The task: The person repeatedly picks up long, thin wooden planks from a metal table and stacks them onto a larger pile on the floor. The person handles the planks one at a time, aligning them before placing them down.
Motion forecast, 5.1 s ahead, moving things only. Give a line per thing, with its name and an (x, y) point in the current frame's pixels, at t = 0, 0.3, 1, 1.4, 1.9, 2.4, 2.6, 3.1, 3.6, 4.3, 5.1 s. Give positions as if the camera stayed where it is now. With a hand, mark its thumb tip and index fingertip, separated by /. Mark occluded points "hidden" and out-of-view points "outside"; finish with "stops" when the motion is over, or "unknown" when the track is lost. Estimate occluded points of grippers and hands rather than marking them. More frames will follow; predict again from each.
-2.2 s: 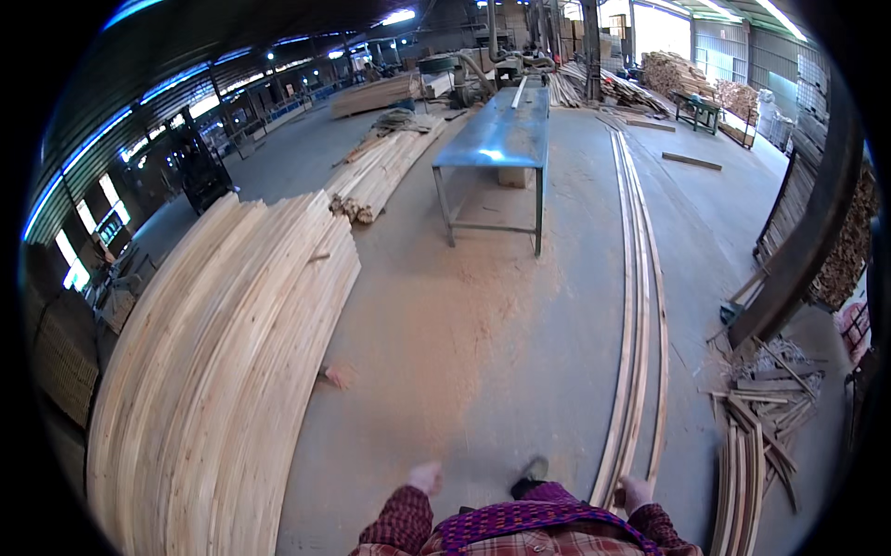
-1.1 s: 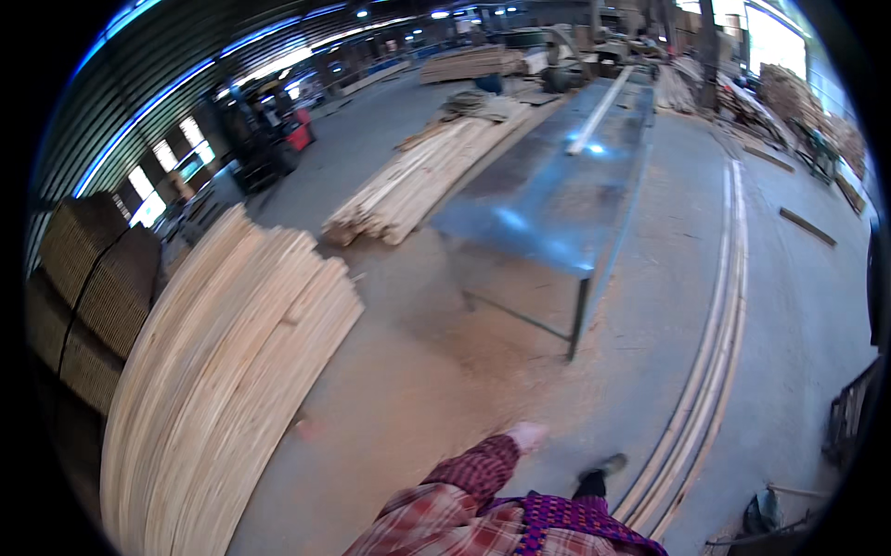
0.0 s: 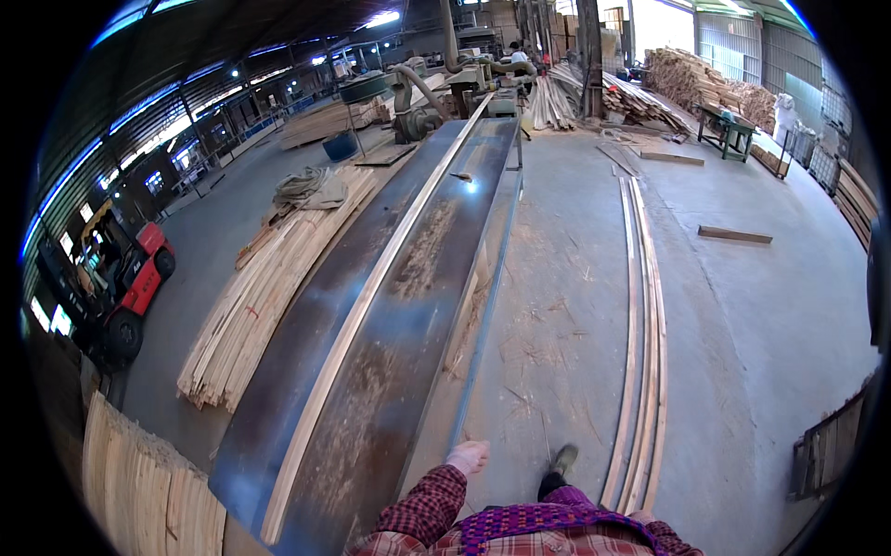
hooked knife with wooden handle: (461, 177) (461, 177) (461, 177) (455, 177) (426, 176) (394, 194) stops
long thin wooden plank: (386, 257) (386, 257) (386, 257) (386, 257) (386, 257) (386, 257) (428, 174) (414, 199) (413, 222) (442, 212) (458, 209)
left hand: (474, 444)/(469, 452) (485, 390)/(484, 399) (468, 265)/(468, 270) (452, 274)/(455, 278) (466, 268)/(466, 275) (460, 261)/(460, 266) (433, 230)/(425, 236) (416, 233)/(403, 235) (411, 263)/(398, 265) (415, 279)/(402, 287) (440, 267)/(433, 275)
right hand: (614, 517)/(619, 518) (614, 416)/(619, 423) (493, 194)/(496, 194) (465, 189)/(468, 187) (439, 181)/(433, 180) (415, 195)/(410, 193) (443, 177)/(438, 174) (433, 197)/(434, 197) (444, 207)/(440, 207) (443, 227)/(440, 225) (462, 215)/(460, 213)

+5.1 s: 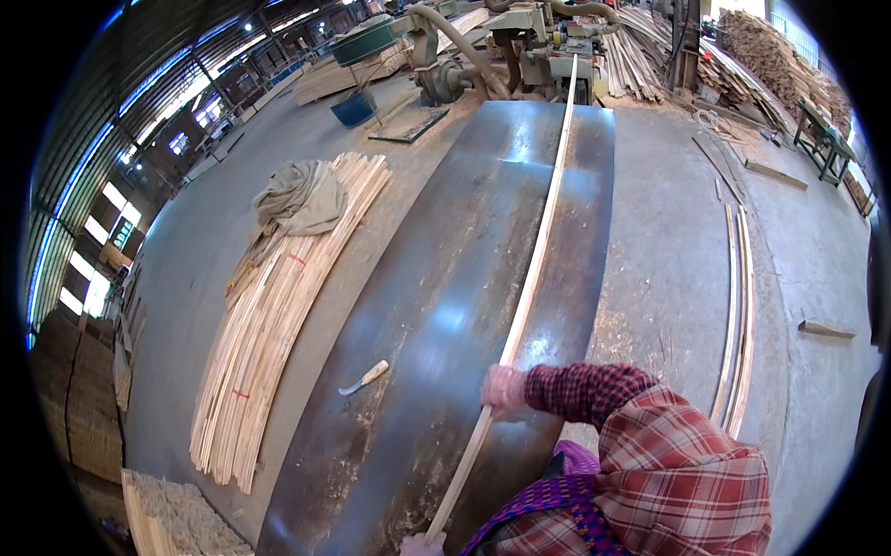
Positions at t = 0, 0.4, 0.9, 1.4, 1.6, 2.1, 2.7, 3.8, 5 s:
long thin wooden plank: (487, 414) (482, 421) (441, 509) (443, 502) (452, 489) (491, 402) stops
left hand: (444, 532)/(433, 534) (458, 535)/(441, 535) (440, 540)/(425, 545) (441, 538)/(431, 539) (441, 537)/(433, 539) outside outside outside outside
right hand: (495, 415)/(493, 400) (497, 402)/(494, 390) (505, 362)/(496, 362) (511, 371)/(500, 369) (514, 369)/(507, 363) (555, 370)/(550, 344) (545, 384)/(558, 383) (551, 361)/(562, 373) (514, 360)/(533, 362)

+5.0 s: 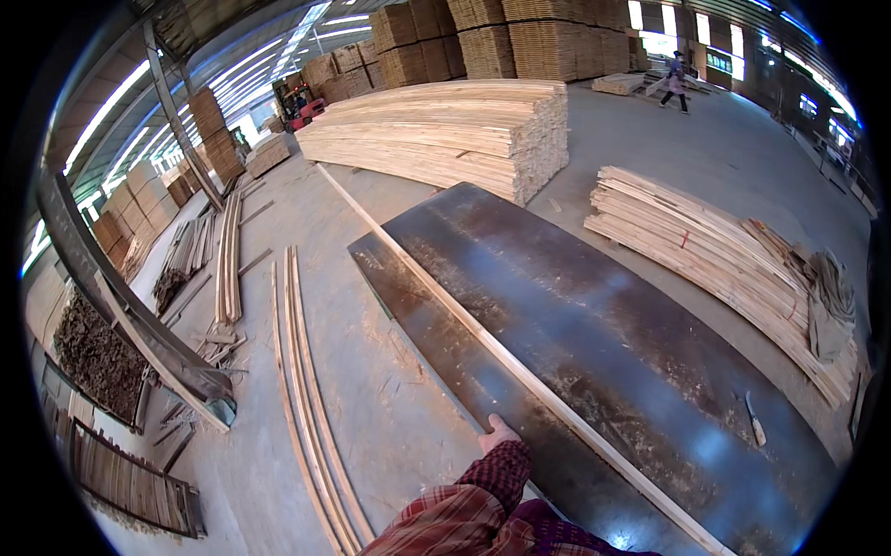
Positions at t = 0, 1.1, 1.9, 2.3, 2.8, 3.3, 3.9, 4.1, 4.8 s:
long thin wooden plank: (557, 404) (557, 404) (557, 404) (557, 404) (557, 404) (654, 504) (670, 514) (681, 517) (657, 486)
left hand: (495, 415)/(490, 436) (547, 373)/(539, 386) (604, 377)/(590, 384) (598, 379)/(584, 384) (583, 381)/(569, 381) (519, 383)/(521, 360) (531, 397)/(530, 383) (522, 390)/(521, 371) (535, 401)/(543, 389)
right hand: (708, 552)/outside outside unknown

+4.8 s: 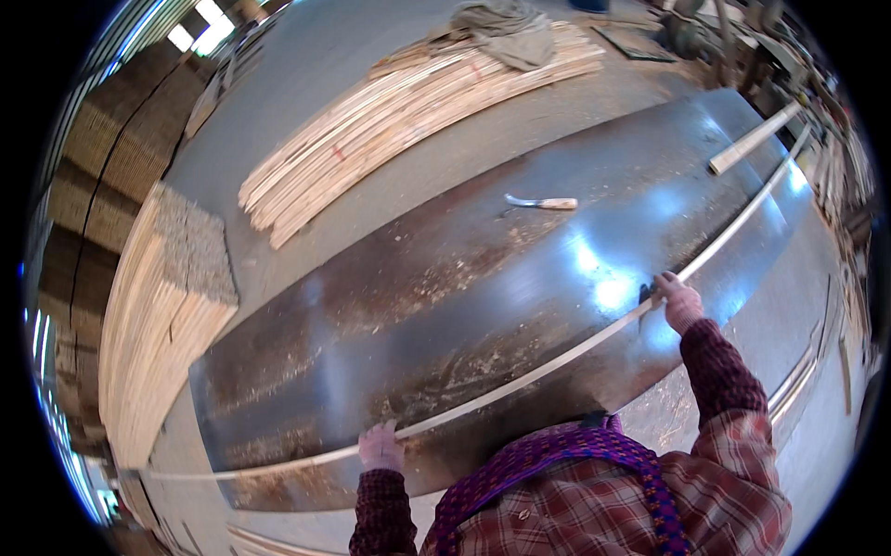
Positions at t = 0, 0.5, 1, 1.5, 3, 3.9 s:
long thin wooden plank: (543, 370) (608, 319) stops
left hand: (401, 438)/(392, 424) (432, 466)/(414, 458) (423, 464)/(411, 461) (429, 458)/(418, 453) (495, 425)/(486, 408) (500, 418)/(489, 404)
right hand: (670, 297)/(658, 281) (668, 320)/(669, 306) (659, 329)/(661, 318) (652, 341)/(654, 328) (709, 307)/(711, 300) (671, 233)/(674, 220)

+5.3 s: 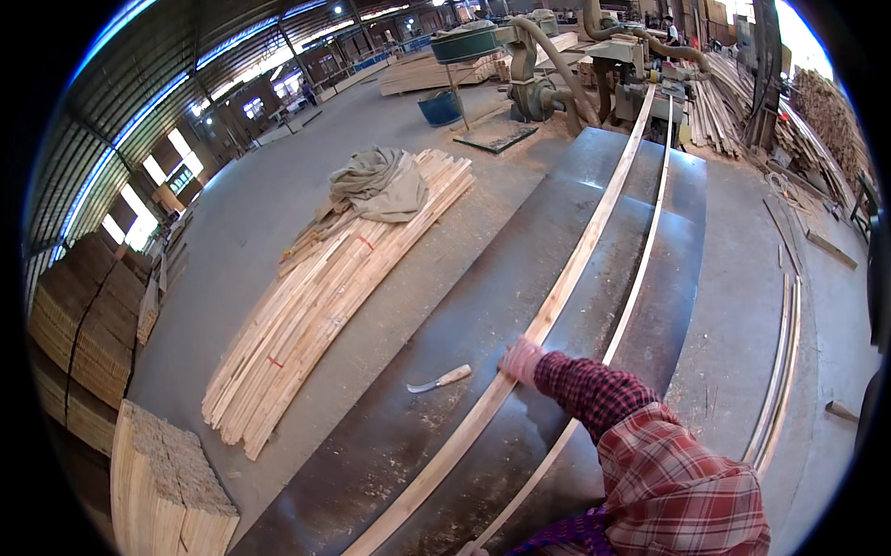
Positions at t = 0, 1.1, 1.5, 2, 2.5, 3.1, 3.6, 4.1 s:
long thin wooden plank: (576, 421) (576, 421) (576, 421) (576, 421) (551, 468) (527, 491) (465, 541) (449, 543)
long thin wooden plank: (507, 379) (455, 495) (450, 488) (498, 479) (540, 459) (513, 497) (445, 555) outside
left hand: (477, 546)/(470, 541) outside outside outside outside outside outside outside
right hand: (518, 368)/(515, 366) (455, 503)/(451, 499) (449, 501)/(443, 490) (499, 501)/(490, 487) (565, 488)/(557, 481) (571, 454)/(565, 447) (554, 474)/(529, 457) (541, 477)/(529, 458)

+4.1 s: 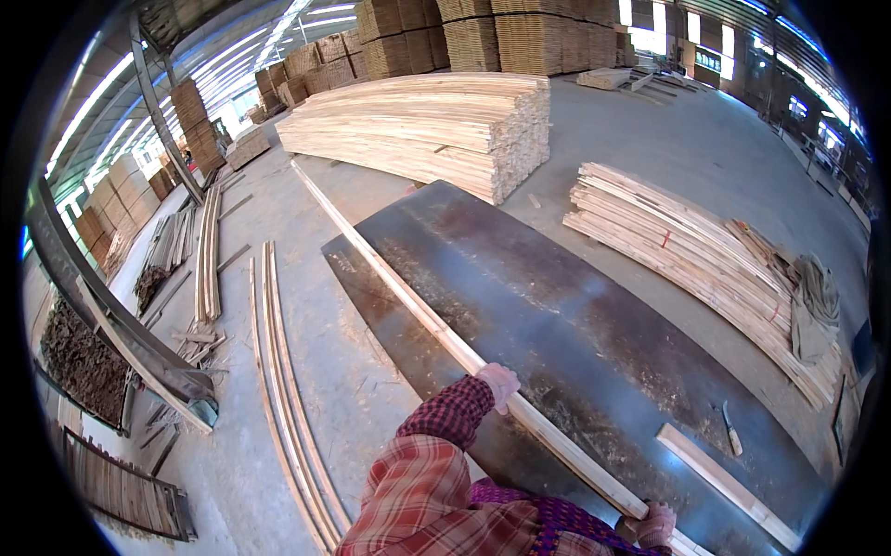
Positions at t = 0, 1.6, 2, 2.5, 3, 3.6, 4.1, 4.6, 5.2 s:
long thin wooden plank: (543, 432) (626, 512) (623, 513) (622, 508) (610, 508) (619, 530) (638, 540) (636, 549) (622, 555)
long thin wooden plank: (550, 425) (661, 530) (662, 535) (663, 532) (673, 541) (690, 553) (674, 543) (672, 545) (666, 547)
long thin wooden plank: (729, 485) (729, 485) (729, 485) (729, 485) (712, 466) (708, 467) (716, 474) (714, 482) (713, 491)
left hand: (502, 414)/(508, 393) (551, 472)/(554, 448) (549, 468)/(553, 438) (543, 461)/(553, 433) (543, 464)/(555, 439) (539, 468)/(553, 445) (560, 466)/(561, 452) (549, 464)/(545, 453) (528, 468)/(540, 445)
right hand: (627, 522)/(646, 511) (651, 496)/(647, 512) (651, 496)/(646, 512) (650, 495)/(645, 508) (671, 465)/(679, 460) (686, 468)/(691, 460) (704, 482)/(705, 473) (714, 497)/(719, 487) (736, 520)/(742, 512)

